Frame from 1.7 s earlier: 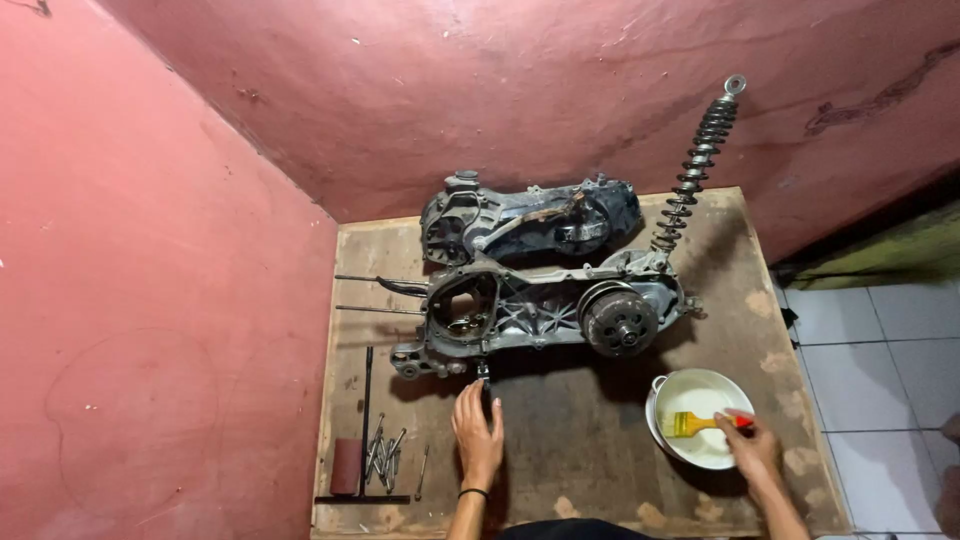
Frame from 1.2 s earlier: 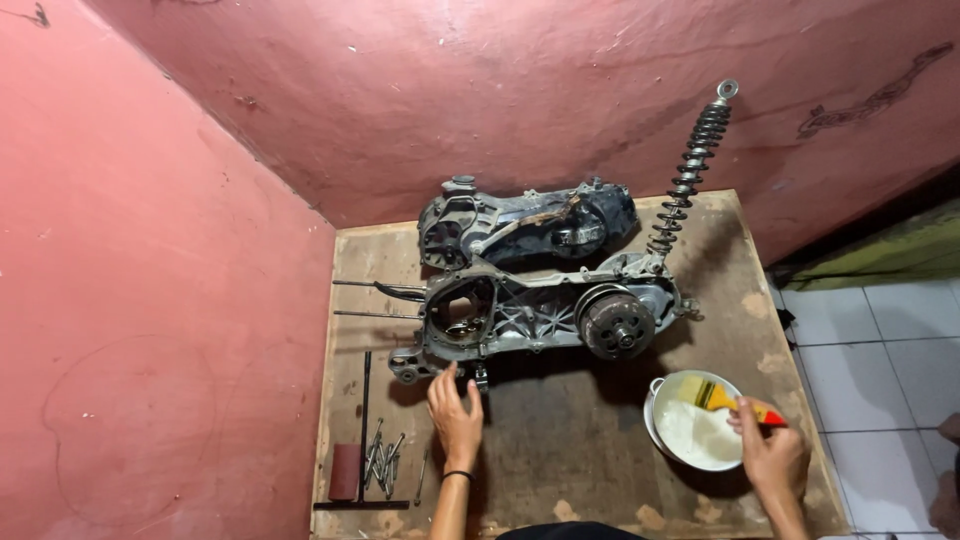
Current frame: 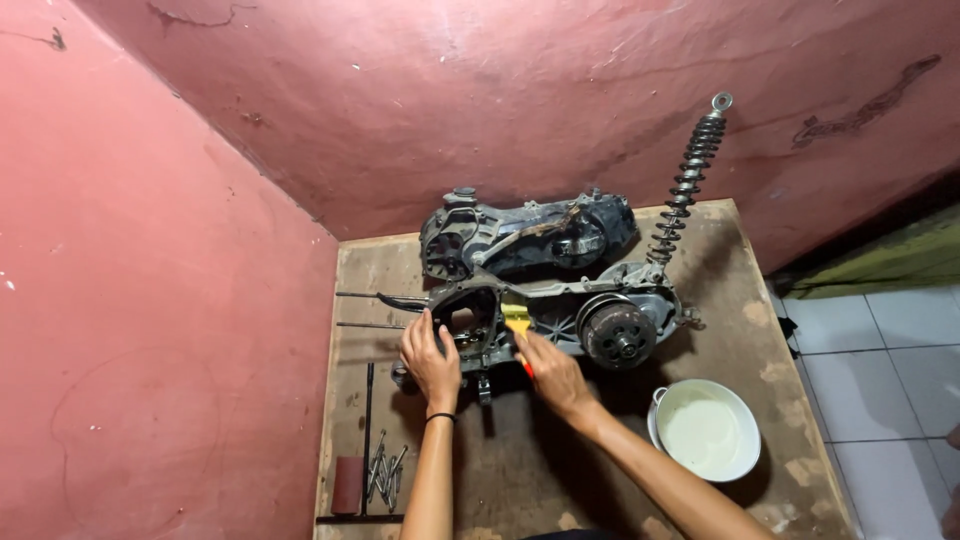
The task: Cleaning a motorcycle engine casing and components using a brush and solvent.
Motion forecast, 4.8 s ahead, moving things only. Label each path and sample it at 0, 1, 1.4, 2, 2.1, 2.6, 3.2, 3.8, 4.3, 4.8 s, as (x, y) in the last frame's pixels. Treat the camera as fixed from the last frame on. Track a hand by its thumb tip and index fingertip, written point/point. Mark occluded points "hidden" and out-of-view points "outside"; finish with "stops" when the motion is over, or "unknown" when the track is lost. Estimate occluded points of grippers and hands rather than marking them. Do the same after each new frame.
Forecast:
yellow paintbrush with red handle tip: (519, 330) (508, 371) (508, 336) (496, 324) (497, 324) (459, 344) (469, 352) (480, 349) (464, 338) (486, 320)
right hand: (523, 357)/(522, 332) (513, 395)/(510, 372) (514, 335)/(515, 334) (495, 351)/(497, 330) (493, 351)/(496, 331) (467, 354)/(465, 341) (474, 376)/(475, 355) (478, 374)/(485, 359) (472, 360)/(471, 341) (489, 348)/(489, 332)

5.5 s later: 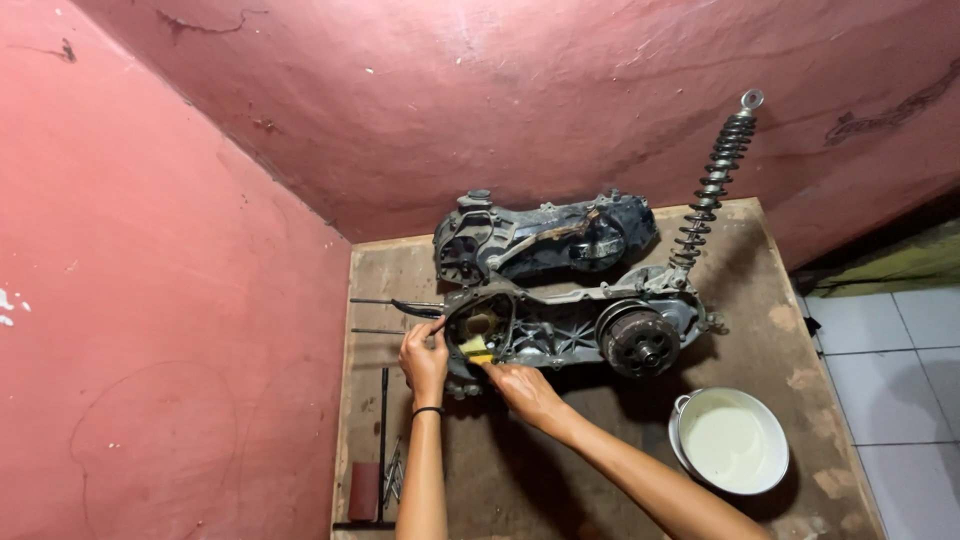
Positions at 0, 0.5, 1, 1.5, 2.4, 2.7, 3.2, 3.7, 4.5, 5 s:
yellow paintbrush with red handle tip: (480, 357) (489, 346) (494, 351) (558, 276) (554, 291) (565, 288) (546, 276) (620, 262) (749, 423) (734, 451)
right hand: (500, 382)/(485, 361) (511, 379)/(498, 351) (509, 366)/(513, 355) (570, 272)/(571, 277) (552, 291)/(556, 284) (567, 286)/(569, 281) (547, 275)/(549, 273) (618, 254)/(626, 257) (743, 414)/(751, 420) (736, 438)/(741, 461)

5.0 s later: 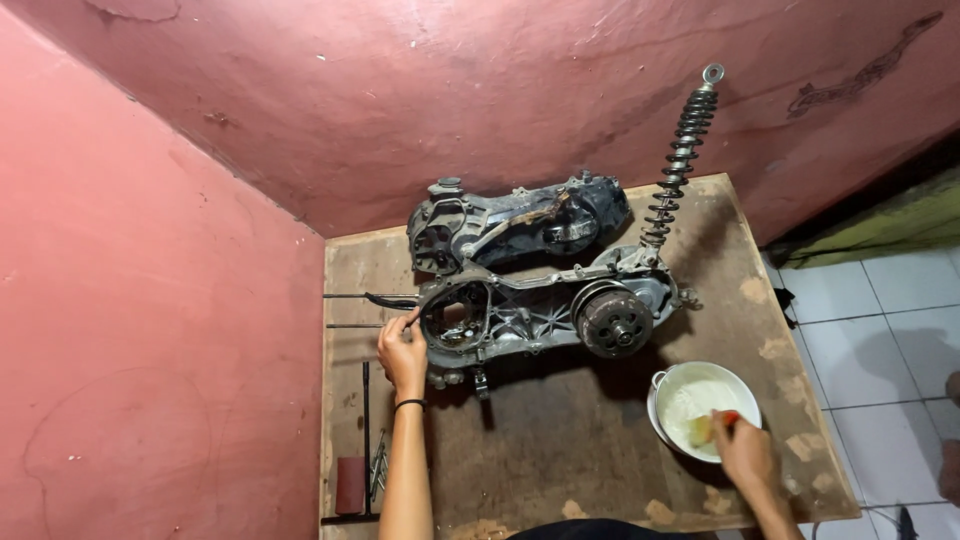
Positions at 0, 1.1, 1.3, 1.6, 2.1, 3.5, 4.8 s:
yellow paintbrush with red handle tip: (711, 424) (673, 404) (649, 416) (624, 412) (579, 418) (595, 410) (672, 293)
white bowl with small handles: (705, 413) (684, 413) (658, 424) (611, 422) (565, 419) (553, 413) (554, 411)
left hand: (416, 320)/(416, 308) (646, 428)/(634, 416) (613, 424)/(606, 408) (565, 422)/(561, 408) (524, 425)/(520, 417) (515, 422)/(511, 420) (486, 398)/(475, 394)
right hand: (712, 412)/(718, 434) (690, 397)/(677, 399) (664, 409)/(654, 410) (636, 409)/(634, 407) (588, 425)/(580, 414) (607, 408)/(602, 404) (684, 303)/(683, 289)

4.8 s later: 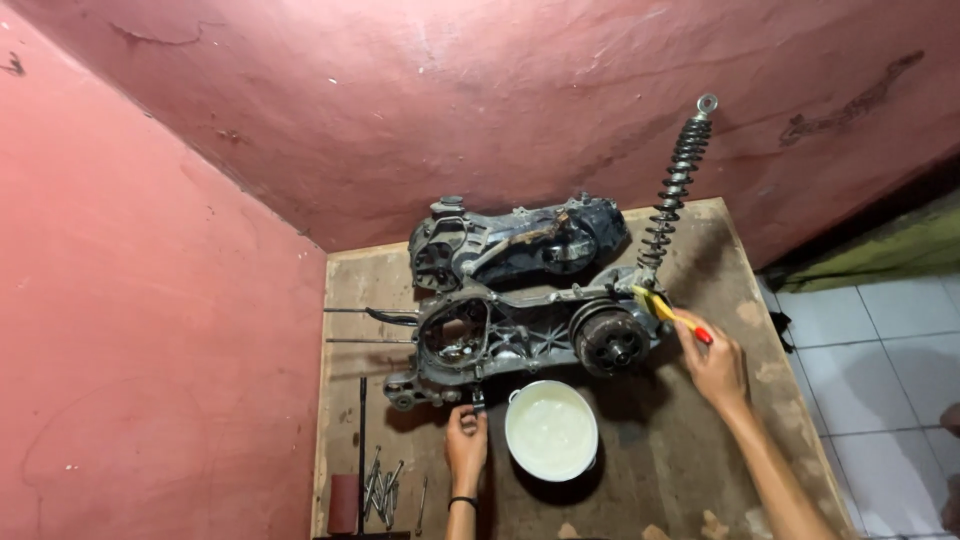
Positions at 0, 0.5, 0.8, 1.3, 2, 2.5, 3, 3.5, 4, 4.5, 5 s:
yellow paintbrush with red handle tip: (669, 314) (649, 311) (641, 298) (618, 285) (641, 276) (551, 351) (658, 315) (635, 294) (538, 353) (516, 344) (509, 367)
left hand: (483, 415)/(472, 411) (481, 407)/(473, 411) (479, 408)/(473, 411) (478, 412)/(478, 414) (445, 407)/(429, 402) (438, 396)/(414, 392) (442, 398)/(416, 392) (442, 374)/(411, 361) (447, 310)/(433, 288) stops
right hand: (681, 324)/(680, 310) (659, 331)/(660, 316) (642, 308)/(645, 298) (640, 280)/(630, 279) (642, 284)/(647, 276) (549, 364)/(554, 346) (686, 295)/(675, 312) (641, 297)/(646, 297) (541, 378)/(543, 354) (521, 364)/(522, 343) (518, 396)/(520, 373)

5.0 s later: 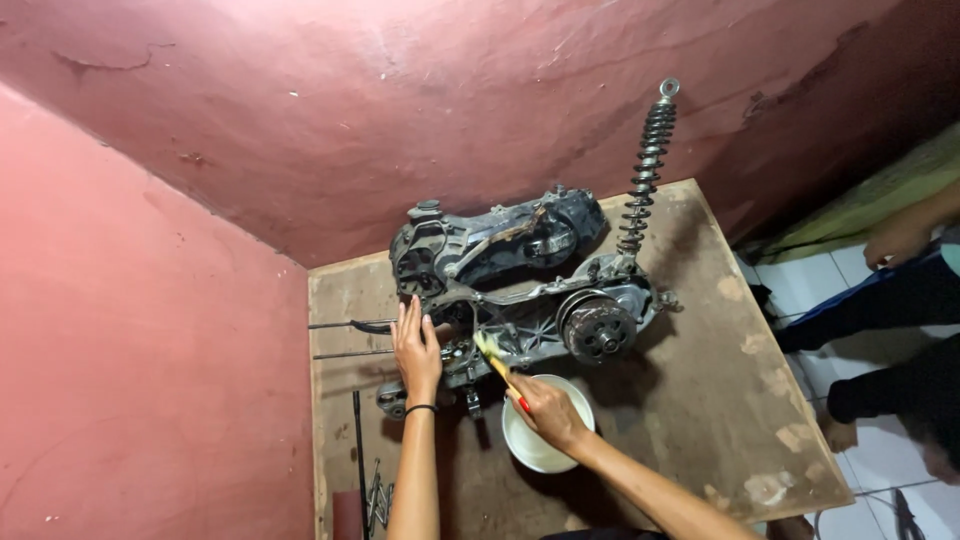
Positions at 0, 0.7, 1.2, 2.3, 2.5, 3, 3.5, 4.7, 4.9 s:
yellow paintbrush with red handle tip: (499, 368) (555, 350) (517, 375) (473, 384) (500, 373) (470, 383) (461, 384) (527, 347) (538, 370)
left hand: (427, 318)/(418, 297) (430, 321)/(417, 300) (432, 319)/(417, 298) (430, 321)/(416, 299) (429, 321)/(415, 299) (427, 322)/(415, 299) (419, 320)/(418, 300) (423, 390)/(403, 367) (424, 394)/(401, 369)
right hand: (511, 396)/(511, 373) (553, 376)/(555, 356) (526, 397)/(519, 373) (496, 402)/(478, 385) (518, 395)/(493, 378) (487, 400)/(467, 387) (474, 394)/(468, 381) (523, 351)/(530, 360) (538, 384)/(544, 384)

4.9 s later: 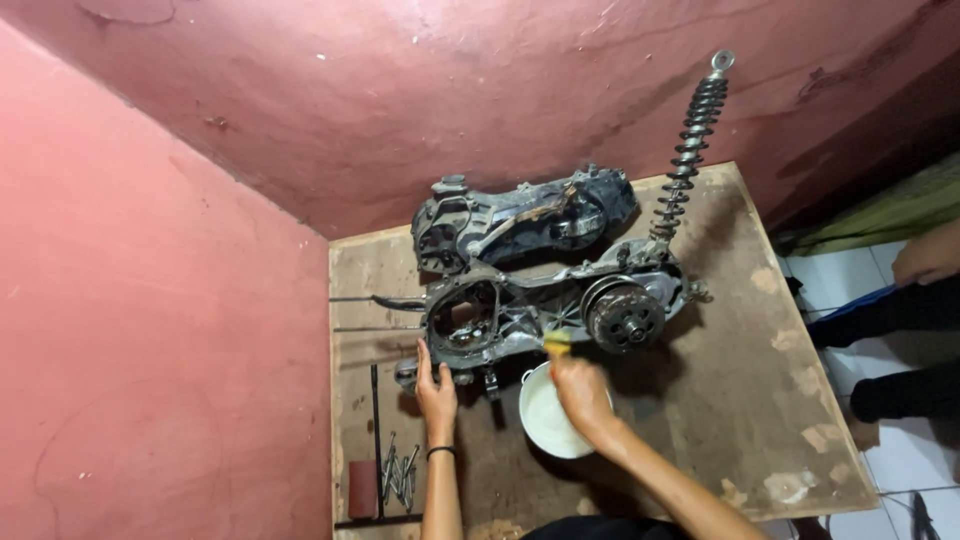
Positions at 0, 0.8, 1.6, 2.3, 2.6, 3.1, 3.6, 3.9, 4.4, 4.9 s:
yellow paintbrush with red handle tip: (558, 348) (579, 327) (563, 310) (570, 328) (571, 308) (577, 301) (575, 305) (567, 337) (650, 282) (676, 342)
right hand: (558, 362)/(563, 362) (569, 330)/(581, 336) (564, 336)/(568, 317) (564, 344)/(572, 340) (566, 333)/(573, 316) (569, 320)/(577, 304) (569, 327)/(575, 311) (564, 354)/(570, 340) (666, 266)/(668, 289) (685, 336)/(686, 340)

